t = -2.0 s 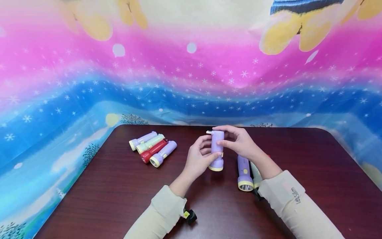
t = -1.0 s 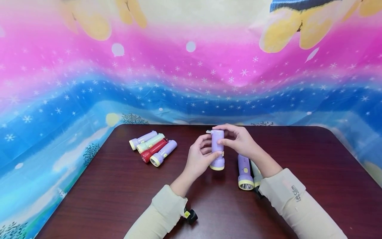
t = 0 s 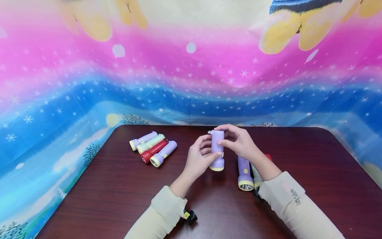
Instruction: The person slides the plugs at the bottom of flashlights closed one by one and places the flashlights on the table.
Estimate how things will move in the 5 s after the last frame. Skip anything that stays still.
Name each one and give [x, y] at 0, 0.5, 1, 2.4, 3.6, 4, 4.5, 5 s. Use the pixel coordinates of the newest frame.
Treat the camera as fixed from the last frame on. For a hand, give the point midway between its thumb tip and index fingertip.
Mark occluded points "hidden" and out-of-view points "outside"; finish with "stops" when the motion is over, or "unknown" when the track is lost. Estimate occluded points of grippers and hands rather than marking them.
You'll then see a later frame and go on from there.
left hand: [219, 145] [219, 144] [218, 145] [220, 144] [222, 147] [220, 148] [215, 150] [218, 155]
right hand: [219, 136] [219, 137] [218, 136] [222, 135] [227, 133] [238, 134] [252, 144] [250, 157]

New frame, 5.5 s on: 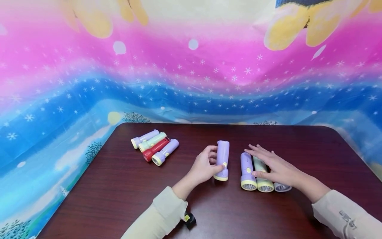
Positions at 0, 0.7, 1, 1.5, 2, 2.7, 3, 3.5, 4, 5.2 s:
purple flashlight with yellow rim: [222, 161] [228, 163] [231, 166] [233, 168] stops
left hand: [224, 158] [230, 160] [233, 162] [235, 165] [236, 165] [232, 165] [231, 165] [221, 159] [197, 150] [169, 145]

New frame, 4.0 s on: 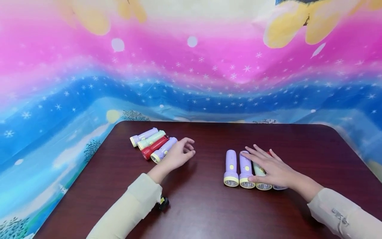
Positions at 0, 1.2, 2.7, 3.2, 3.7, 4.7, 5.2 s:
purple flashlight with yellow rim: [164, 149] [164, 149] [172, 154] [173, 154] [173, 152] [179, 149] [185, 147]
left hand: [196, 148] [168, 143] [176, 150] [177, 151] [177, 149] [182, 144] [188, 143]

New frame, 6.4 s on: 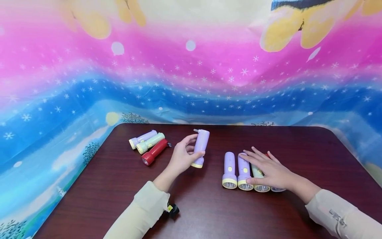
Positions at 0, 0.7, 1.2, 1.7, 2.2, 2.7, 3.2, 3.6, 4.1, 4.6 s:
purple flashlight with yellow rim: [200, 149] [205, 146] [210, 145] [212, 145] [214, 144] [218, 146] [221, 147] [222, 148] stops
left hand: [203, 144] [208, 141] [213, 140] [215, 139] [217, 138] [222, 140] [224, 143] [226, 143] [225, 144] [227, 146]
right hand: [245, 168] [245, 168] [245, 167] [248, 156] [245, 138] [234, 131] [225, 131] [223, 133] [223, 136] [224, 137]

